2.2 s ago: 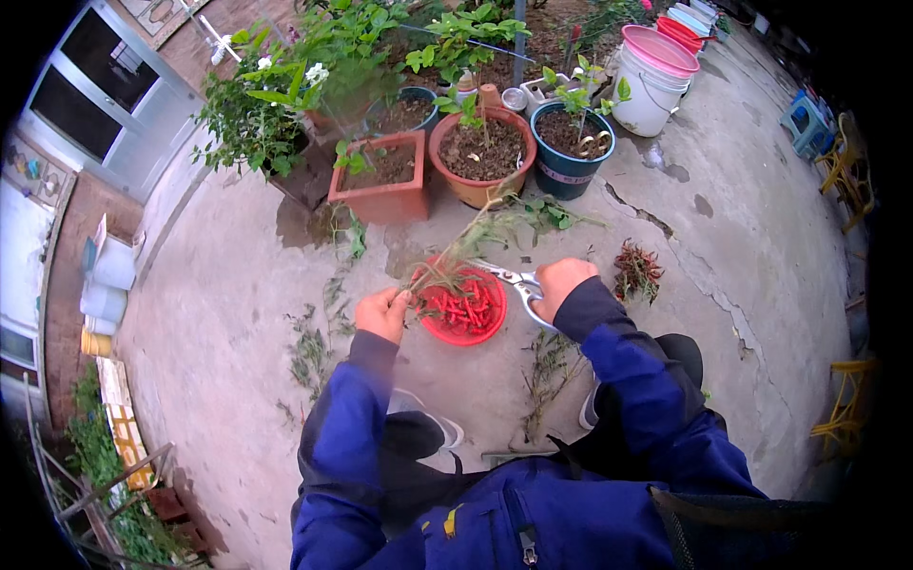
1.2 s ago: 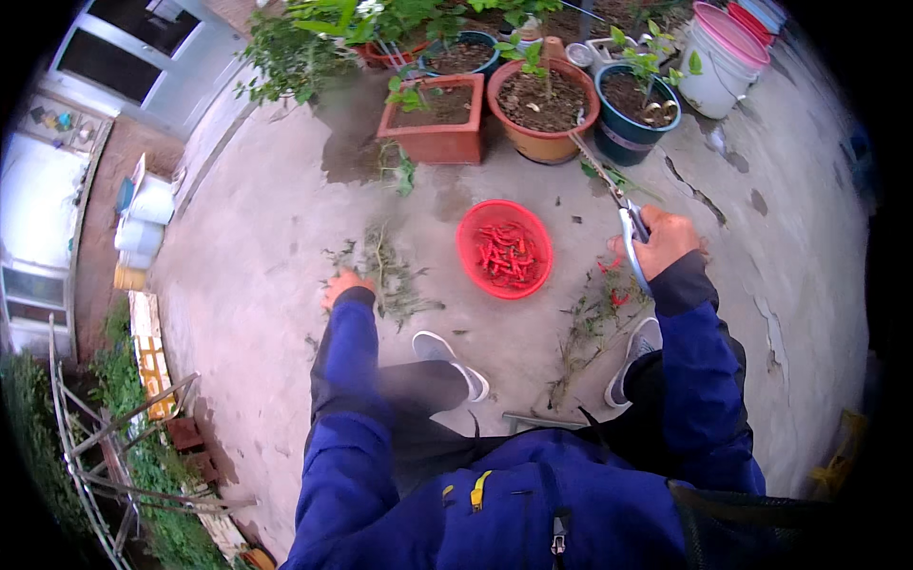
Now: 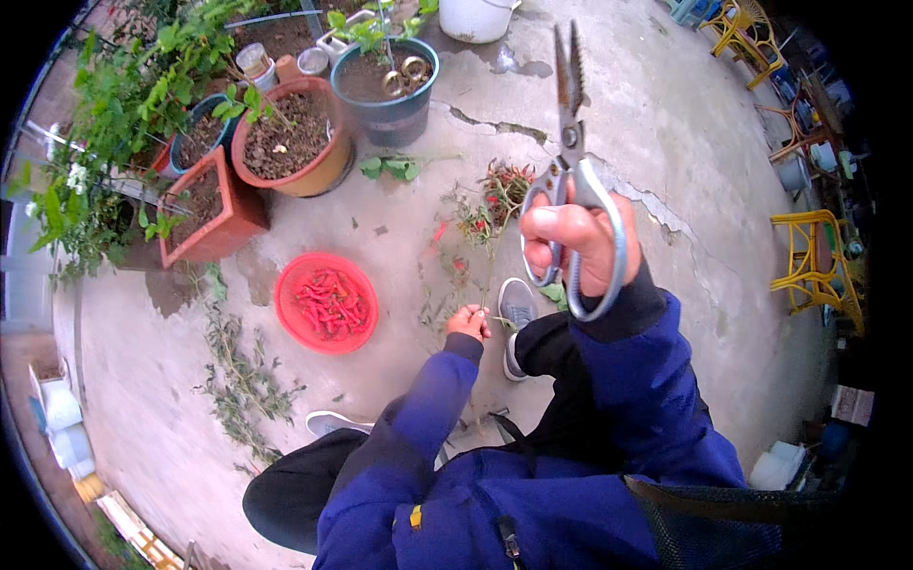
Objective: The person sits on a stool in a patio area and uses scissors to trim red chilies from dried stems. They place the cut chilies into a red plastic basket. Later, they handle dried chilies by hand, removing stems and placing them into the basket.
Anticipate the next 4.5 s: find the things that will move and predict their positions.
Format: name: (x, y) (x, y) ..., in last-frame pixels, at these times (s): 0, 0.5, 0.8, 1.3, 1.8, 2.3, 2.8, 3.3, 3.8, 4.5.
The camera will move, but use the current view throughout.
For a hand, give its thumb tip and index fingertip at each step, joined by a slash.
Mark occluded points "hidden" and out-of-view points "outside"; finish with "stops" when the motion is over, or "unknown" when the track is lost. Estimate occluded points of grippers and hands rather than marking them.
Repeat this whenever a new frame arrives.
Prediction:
silver scissors: (572, 160) (605, 154) (563, 185) (346, 350) (284, 372) (264, 352) (270, 361) (271, 377) (276, 377) (282, 350)
large branching stem with red chilies: (464, 256) (412, 206) (318, 221) (148, 269) (109, 277) (119, 263) (150, 240) (228, 238) (249, 242) (285, 257)
left hand: (482, 311)/(484, 310) (405, 313)/(408, 303) (311, 346)/(310, 323) (172, 407)/(167, 397) (144, 424)/(175, 436) (174, 407)/(201, 423) (185, 391)/(207, 415) (225, 379)/(233, 401) (232, 385)/(235, 407) (254, 369)/(246, 388)
right hand: (536, 216)/(541, 222) (577, 201)/(566, 212) (540, 265)/(533, 257) (377, 412)/(384, 379) (312, 413)/(317, 392) (274, 391)/(295, 378) (284, 402)/(303, 388) (288, 413)/(304, 403) (295, 412)/(314, 401) (286, 381)/(313, 378)

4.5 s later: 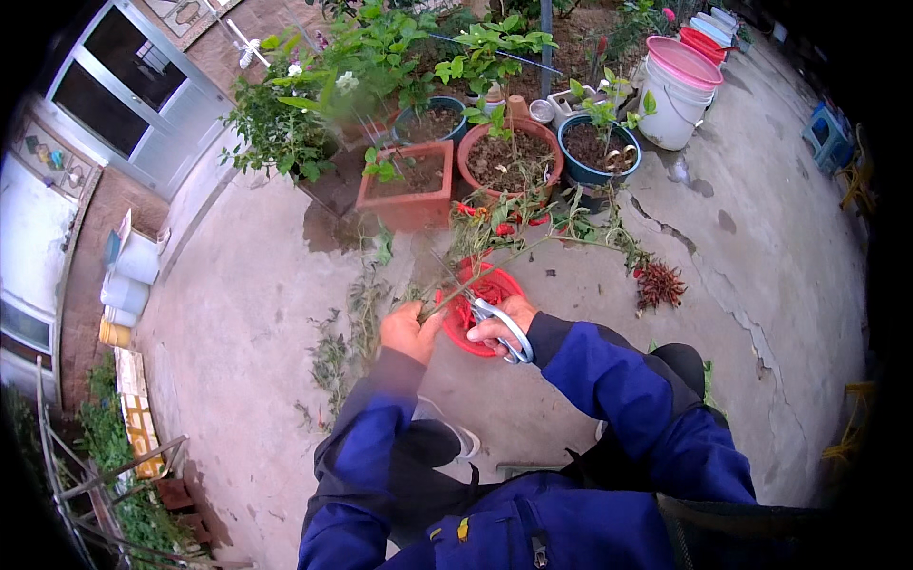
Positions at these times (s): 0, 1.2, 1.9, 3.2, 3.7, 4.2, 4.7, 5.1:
silver scissors: (481, 308) (492, 300) (495, 301) (510, 289) (542, 268) (526, 290) (521, 305) (525, 308)
large branching stem with red chilies: (492, 249) (367, 173) (402, 179) (411, 192) (426, 199) (444, 217) (401, 235) (393, 236)
left hand: (445, 312)/(422, 325) (388, 293)/(385, 321) (407, 301)/(397, 327) (411, 296)/(402, 320) (396, 287)/(400, 316) (412, 293)/(394, 319) (394, 293)/(372, 309) (387, 291)/(365, 307)
right hand: (471, 332)/(491, 342) (490, 330)/(507, 346) (484, 330)/(498, 342) (493, 315)/(504, 327) (525, 306)/(537, 311) (518, 333)/(531, 335) (511, 340)/(529, 331) (516, 340)/(533, 344)

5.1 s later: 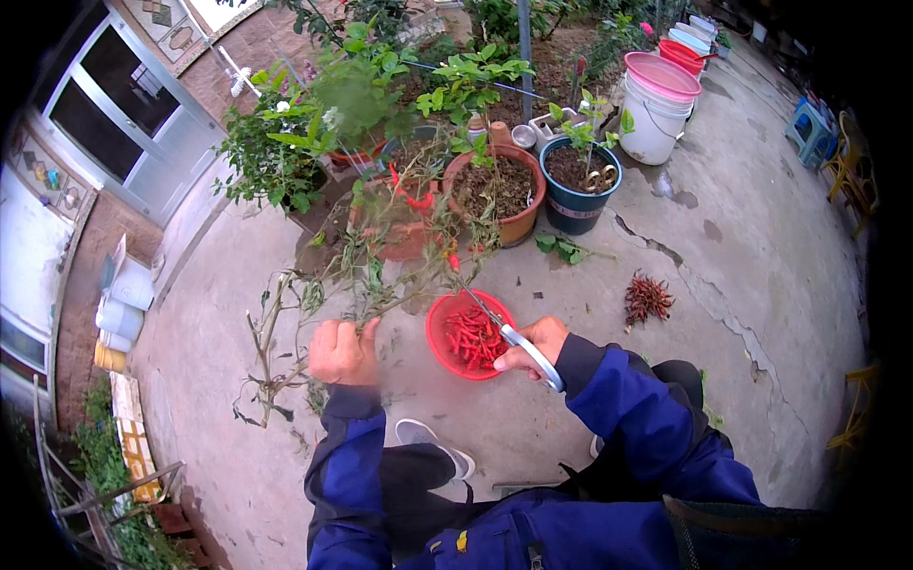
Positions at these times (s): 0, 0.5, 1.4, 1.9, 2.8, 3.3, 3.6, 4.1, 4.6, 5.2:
silver scissors: (508, 332) (510, 329) (503, 331) (501, 330) (495, 334) (488, 343) (490, 332) (504, 329) (508, 325) (529, 297)
large branching stem with red chilies: (378, 268) (382, 268) (383, 275) (386, 278) (392, 286) (388, 290) (387, 292) (390, 313) (386, 326) (379, 284)
left hand: (374, 320)/(354, 335) (376, 325)/(358, 339) (381, 323)/(361, 336) (379, 323)/(360, 337) (382, 331)/(365, 339) (376, 333)/(357, 342) (373, 335)/(354, 342) (368, 344)/(347, 362) (375, 350)/(353, 360) (341, 331)/(334, 355)
right hand: (499, 362)/(517, 366) (502, 358)/(515, 363) (503, 363)/(520, 344) (501, 361)/(515, 343) (496, 366)/(515, 350) (485, 374)/(502, 361) (486, 367)/(496, 355) (496, 355)/(511, 350) (499, 350)/(512, 346) (511, 329)/(525, 331)

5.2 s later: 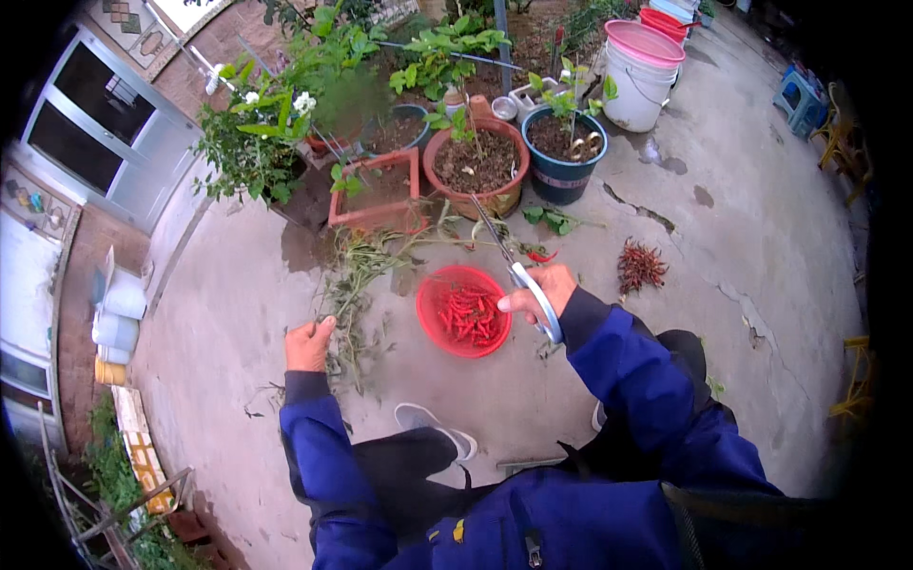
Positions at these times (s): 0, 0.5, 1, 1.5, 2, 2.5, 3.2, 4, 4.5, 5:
silver scissors: (518, 271) (510, 282) (502, 292) (503, 294) (507, 297) (513, 292) (510, 299) (497, 324) (508, 333) (506, 312)
large branching stem with red chilies: (364, 268) (358, 241) (361, 248) (365, 255) (369, 263) (369, 268) (369, 272) (355, 282) (343, 263) (360, 275)
left hand: (329, 319)/(325, 345) (316, 318)/(319, 340) (323, 319)/(325, 340) (326, 324)/(327, 341) (326, 324)/(325, 345) (325, 326)/(323, 346) (323, 328)/(320, 346) (311, 331)/(308, 350) (301, 331)/(300, 349) (311, 333)/(305, 351)
right hand: (502, 305)/(516, 307) (499, 317)/(513, 321) (499, 332)/(509, 332) (509, 336)/(523, 334) (517, 339)/(530, 337) (521, 331)/(531, 328) (522, 339)/(525, 338) (522, 372)/(517, 375) (540, 386)/(530, 387) (516, 350)/(522, 358)

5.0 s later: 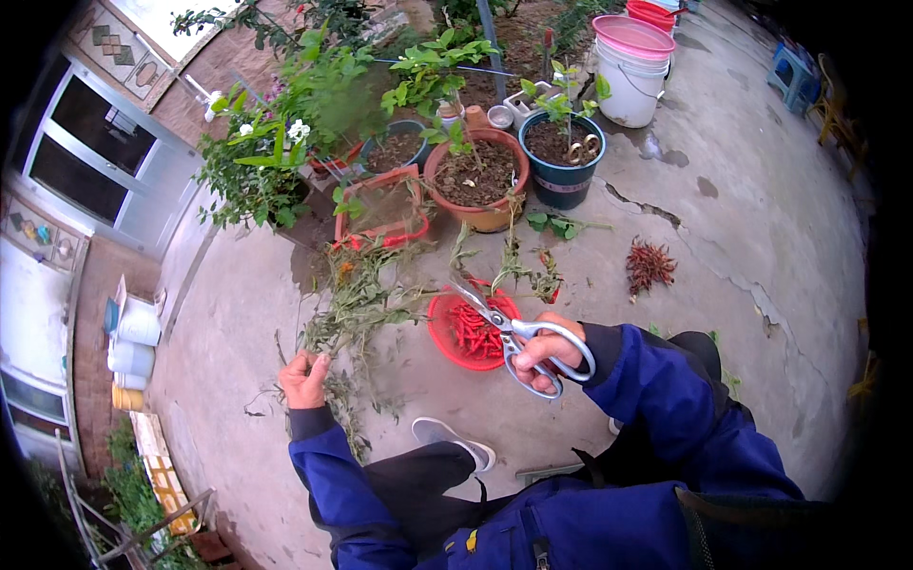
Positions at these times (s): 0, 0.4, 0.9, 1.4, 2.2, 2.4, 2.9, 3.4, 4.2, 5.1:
silver scissors: (511, 328) (504, 333) (496, 351) (498, 343) (503, 347) (502, 344) (501, 338) (487, 308) (521, 341) (532, 340)
large branching stem with red chilies: (368, 296) (378, 304) (373, 294) (354, 275) (366, 285) (367, 285) (368, 283) (368, 295) (356, 289) (313, 319)
left hand: (323, 356)/(318, 374) (335, 358)/(325, 374) (329, 353)/(325, 370) (313, 353)/(319, 368) (321, 359)/(328, 361) (323, 359)/(330, 361) (327, 357)/(332, 367) (342, 349)/(342, 369) (331, 348)/(332, 368) (296, 398)/(302, 413)
right hand: (522, 365)/(530, 372) (499, 368)/(527, 346) (498, 386)/(523, 362) (497, 386)/(511, 371) (518, 390)/(529, 388) (517, 389)/(528, 387) (511, 385)/(523, 384) (490, 329)/(495, 346) (502, 351)/(523, 360) (548, 364)/(564, 346)

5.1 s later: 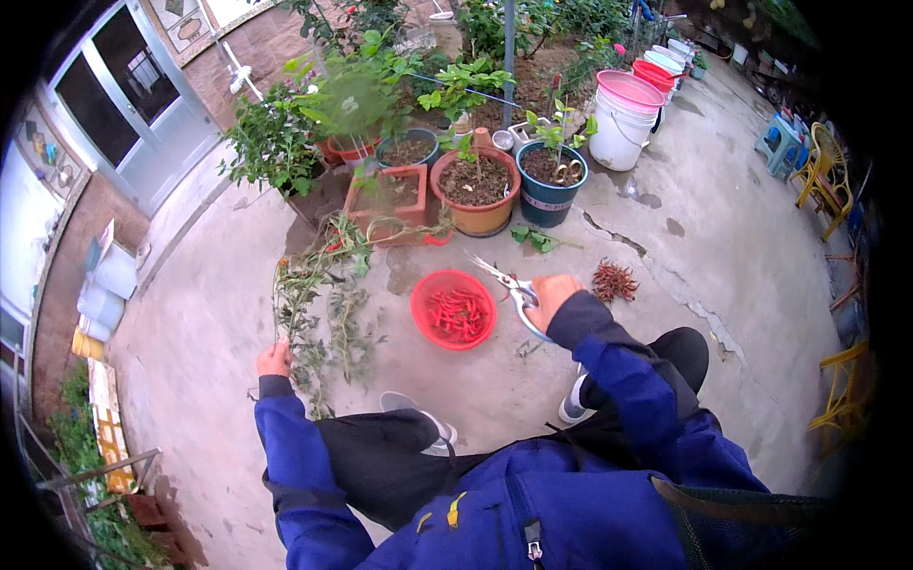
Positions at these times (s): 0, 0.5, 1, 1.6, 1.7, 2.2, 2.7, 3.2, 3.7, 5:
silver scissors: (514, 286) (514, 270) (515, 273) (503, 273) (496, 274) (488, 274) (547, 301) (540, 322) (502, 318) (485, 297)
large branching stem with red chilies: (317, 268) (336, 269) (341, 273) (344, 277) (340, 281) (339, 286) (331, 272) (365, 291) stops
left hand: (283, 339)/(285, 355) (299, 330)/(301, 349) (307, 329)/(306, 347) (309, 331)/(306, 350) (308, 332)/(305, 351) (307, 334)/(300, 351) (305, 329)/(304, 336) (341, 346)/(339, 340) (344, 349)/(349, 340) (355, 351)/(360, 338)
right hand: (525, 306)/(538, 297) (529, 286)/(541, 278) (529, 289)/(540, 282) (514, 288)/(529, 281) (509, 289)/(522, 282) (502, 284)/(510, 278) (528, 306)/(545, 307) (527, 339)/(548, 330) (495, 344)/(518, 335) (495, 313)/(508, 299)

